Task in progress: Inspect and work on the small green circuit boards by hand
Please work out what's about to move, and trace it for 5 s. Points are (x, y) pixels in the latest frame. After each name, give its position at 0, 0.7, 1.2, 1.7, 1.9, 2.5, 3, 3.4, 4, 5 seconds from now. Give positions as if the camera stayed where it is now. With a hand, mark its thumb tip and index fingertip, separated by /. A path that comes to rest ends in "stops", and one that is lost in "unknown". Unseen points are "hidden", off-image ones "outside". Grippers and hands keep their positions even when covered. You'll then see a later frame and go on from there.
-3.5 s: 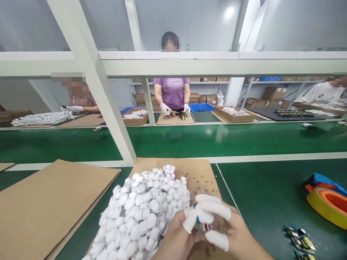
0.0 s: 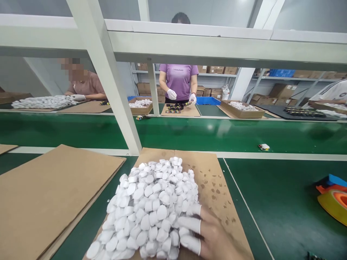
small green circuit board: hidden hidden hidden (212, 208) (213, 214) (212, 214) (210, 207) (216, 208) (221, 229) (231, 245)
small white pad: hidden hidden (221, 182) (224, 196) (220, 193) (222, 192) (231, 187) (232, 192) (235, 229) (251, 251)
right hand: (180, 240)/(175, 224) (186, 235)/(183, 230) (217, 186)/(216, 186) (221, 201)/(214, 192) (220, 195)/(210, 177) (217, 194)/(210, 181) (223, 188)/(223, 177) (233, 196)/(228, 181) (251, 249)/(241, 235) outside/(224, 211)

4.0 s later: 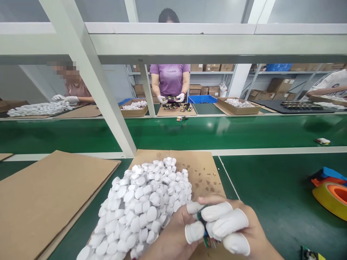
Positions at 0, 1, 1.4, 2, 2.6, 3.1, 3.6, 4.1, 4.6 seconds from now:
small green circuit board: (206, 230) (217, 244) outside (214, 254) (213, 237) (216, 242) (213, 244) (212, 248) outside
small white pad: (215, 230) (231, 251) outside (226, 249) (221, 238) (217, 229) (216, 227) (219, 247) outside
left hand: (207, 229)/(215, 220) outside/(210, 220) outside/(222, 252) (219, 231)/(219, 237) (225, 258)/(215, 227) (221, 234)/(215, 230) (216, 232)/(221, 233) (213, 252)/(208, 235) outside/(218, 236)
right hand: (230, 250)/(219, 235) outside/(208, 211) outside/(200, 251) outside/(204, 259) outside/(205, 245) (222, 239)/(197, 223) (218, 244)/(193, 224) outside outside

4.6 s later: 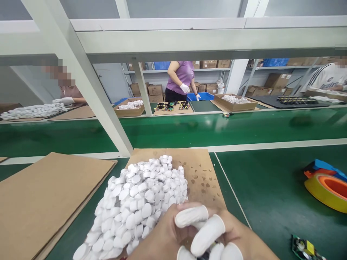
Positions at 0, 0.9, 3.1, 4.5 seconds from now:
small green circuit board: (205, 253) hidden (203, 248) (201, 233)
small white pad: (217, 253) (216, 239) (215, 253) (205, 228)
left hand: (210, 253)/(209, 229) (218, 252)/(216, 223) (201, 243)/(211, 228) (201, 231)/(207, 208)
right hand: outside outside (230, 247)/(183, 225) (212, 239)/(187, 224)

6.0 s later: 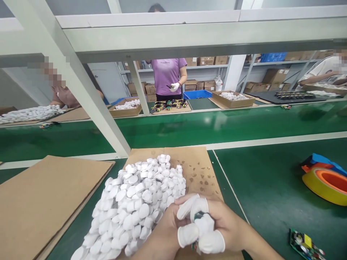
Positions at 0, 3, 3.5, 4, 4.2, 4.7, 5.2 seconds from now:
small green circuit board: (200, 230) (225, 139) stops
small green circuit board: (303, 243) hidden hidden hidden (207, 221) (197, 205) (194, 203)
small white pad: (205, 225) (226, 136) stops
small white pad: hidden hidden (185, 171) (207, 173) (211, 173) (208, 182) (212, 178)
right hand: (194, 256)/(177, 225) (186, 174)/(175, 166) (188, 178)/(188, 181) (204, 170)/(200, 164) (209, 171)/(205, 167) (206, 188)/(202, 173) (208, 177)/(205, 172)

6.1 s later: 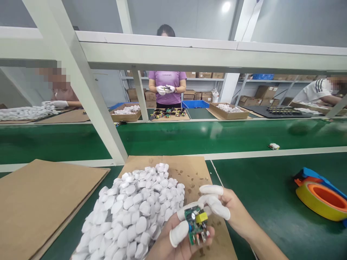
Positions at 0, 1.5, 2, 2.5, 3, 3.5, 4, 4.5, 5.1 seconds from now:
small green circuit board: (197, 225) (206, 232) (208, 237) (208, 238) (207, 240) (210, 248) (210, 250) (209, 245) (205, 241)
small white pad: (212, 201) (220, 231) (219, 241) (219, 241) (219, 241) (219, 251) (218, 248) (213, 237) (207, 231)
left hand: (190, 218)/(198, 204) (201, 236)/(209, 206) (207, 252)/(217, 212) unknown
right hand: (207, 204)/(200, 191) (230, 238)/(219, 223) (229, 241)/(210, 231) unknown

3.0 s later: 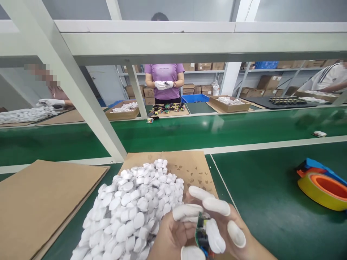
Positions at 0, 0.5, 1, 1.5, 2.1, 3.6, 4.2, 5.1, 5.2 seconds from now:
small green circuit board: (203, 235) (206, 243) (206, 245) (205, 240) (202, 235) outside (206, 243) outside outside
small white pad: (215, 236) (215, 245) (214, 243) (209, 232) (204, 226) outside (216, 242) hidden hidden
left hand: (199, 249)/(198, 211) outside/(201, 215) outside/(203, 211) (213, 253)/(207, 212) (200, 235)/(208, 225) (208, 247)/(219, 233) (200, 223)/(208, 218) unknown
right hand: (229, 228)/(199, 216) (223, 255)/(209, 241) outside/(203, 239) (210, 248)/(197, 232) (204, 236)/(186, 214) outside/(202, 246) outside/(215, 255) outside outside

